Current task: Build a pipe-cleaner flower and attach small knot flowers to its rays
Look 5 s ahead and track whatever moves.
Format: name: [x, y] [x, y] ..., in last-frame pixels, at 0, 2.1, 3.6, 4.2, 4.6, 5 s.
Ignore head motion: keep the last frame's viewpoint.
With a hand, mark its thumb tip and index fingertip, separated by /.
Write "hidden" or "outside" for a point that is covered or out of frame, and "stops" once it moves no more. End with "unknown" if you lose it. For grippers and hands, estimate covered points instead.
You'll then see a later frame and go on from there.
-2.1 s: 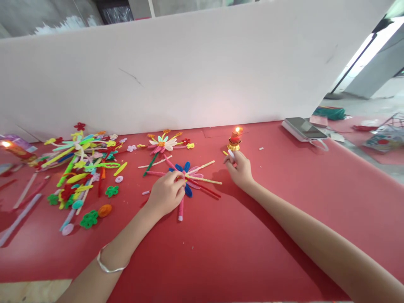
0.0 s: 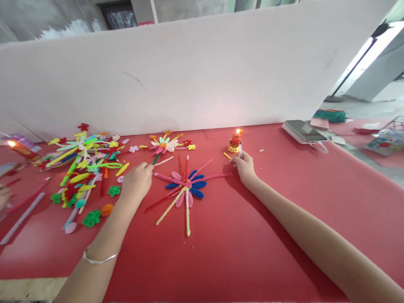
translucent white glue stick: [241, 150] hidden [245, 141] stops

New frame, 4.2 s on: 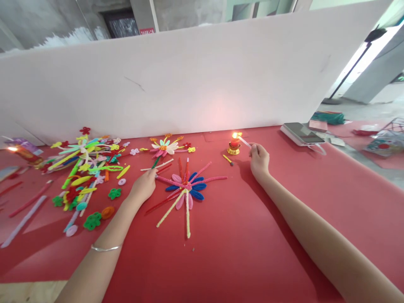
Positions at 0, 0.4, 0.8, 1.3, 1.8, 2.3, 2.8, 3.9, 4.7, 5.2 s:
right hand: [254, 146]/[248, 146] [250, 145]/[252, 149] [256, 142]/[256, 149] stops

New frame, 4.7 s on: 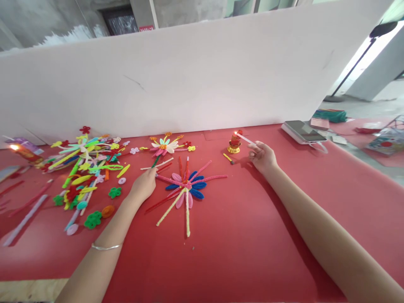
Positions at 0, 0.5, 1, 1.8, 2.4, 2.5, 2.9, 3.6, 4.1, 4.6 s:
translucent white glue stick: [247, 141] [247, 141] [250, 138] [212, 158] [202, 170] [201, 172] [199, 178] [199, 180] [199, 181] [208, 175]
left hand: [152, 176]/[157, 171] [152, 176]/[157, 171] [153, 176]/[158, 171] [176, 178]/[178, 183] [185, 180]/[188, 186] [185, 180]/[189, 187] [188, 184]/[183, 198] [188, 187]/[184, 198] [188, 189]/[187, 198] [187, 185]/[186, 194]
right hand: [256, 143]/[257, 144] [255, 142]/[257, 145] [256, 140]/[256, 144] [218, 157]/[220, 166] [207, 169]/[210, 178] [205, 171]/[209, 180] [202, 177]/[206, 185] [203, 180]/[209, 187] [205, 182]/[212, 188] [211, 176]/[216, 181]

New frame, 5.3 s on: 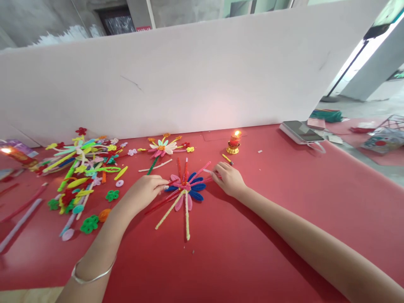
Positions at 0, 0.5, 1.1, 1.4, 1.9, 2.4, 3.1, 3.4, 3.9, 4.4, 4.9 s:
translucent white glue stick: [209, 172] [209, 172] [207, 173] [207, 175] [206, 176] [206, 177] [195, 196] [195, 195] [195, 193] [196, 192] [202, 189]
left hand: [165, 185]/[171, 187] [164, 187]/[174, 187] [166, 187]/[177, 188] [168, 188]/[178, 191] [171, 188]/[182, 191] [170, 188]/[181, 189] [167, 189]/[182, 188] stops
right hand: [212, 172]/[215, 176] [212, 173]/[214, 177] [211, 173]/[215, 178] [210, 175]/[214, 179] [209, 176]/[214, 180] [208, 176]/[213, 180] [199, 196]/[192, 193] [198, 196]/[192, 192] [199, 194]/[193, 190] stops

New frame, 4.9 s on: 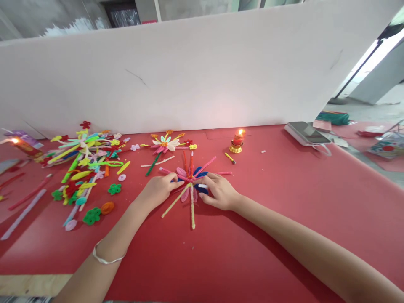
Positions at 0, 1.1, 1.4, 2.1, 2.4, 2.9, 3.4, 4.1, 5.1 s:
translucent white glue stick: [203, 186] [199, 178] [200, 178] [201, 178] [201, 178] [202, 180] [202, 180] [216, 165] [207, 171]
left hand: [174, 183]/[184, 183] [177, 184]/[184, 183] [179, 185]/[184, 185] stops
right hand: [200, 193]/[196, 186] [198, 179]/[197, 183] [197, 178]/[200, 184] [198, 179]/[201, 183] [198, 179]/[201, 183] [200, 179]/[201, 184] [202, 180]/[200, 185] [212, 175]/[210, 174] [206, 178]/[203, 178]

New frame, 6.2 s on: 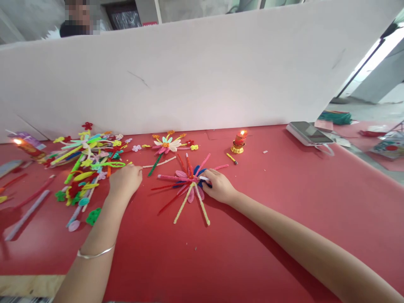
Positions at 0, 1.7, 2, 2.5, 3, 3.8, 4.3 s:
translucent white glue stick: [205, 178] [204, 180] [218, 168] [250, 146] [258, 142] [270, 135] [264, 138]
cream pipe-cleaner stick: hidden [111, 179] [147, 160] [166, 166] [166, 163] [162, 163] [161, 166]
left hand: [140, 171]/[143, 170] [111, 173]/[111, 167] [144, 164]/[146, 164] [162, 170]/[166, 167] [162, 169]/[165, 166] [155, 170]/[156, 170] [156, 171]/[157, 171]
right hand: [207, 183]/[203, 183] [208, 184]/[205, 184] [219, 171]/[222, 172] [253, 150]/[251, 151] unknown

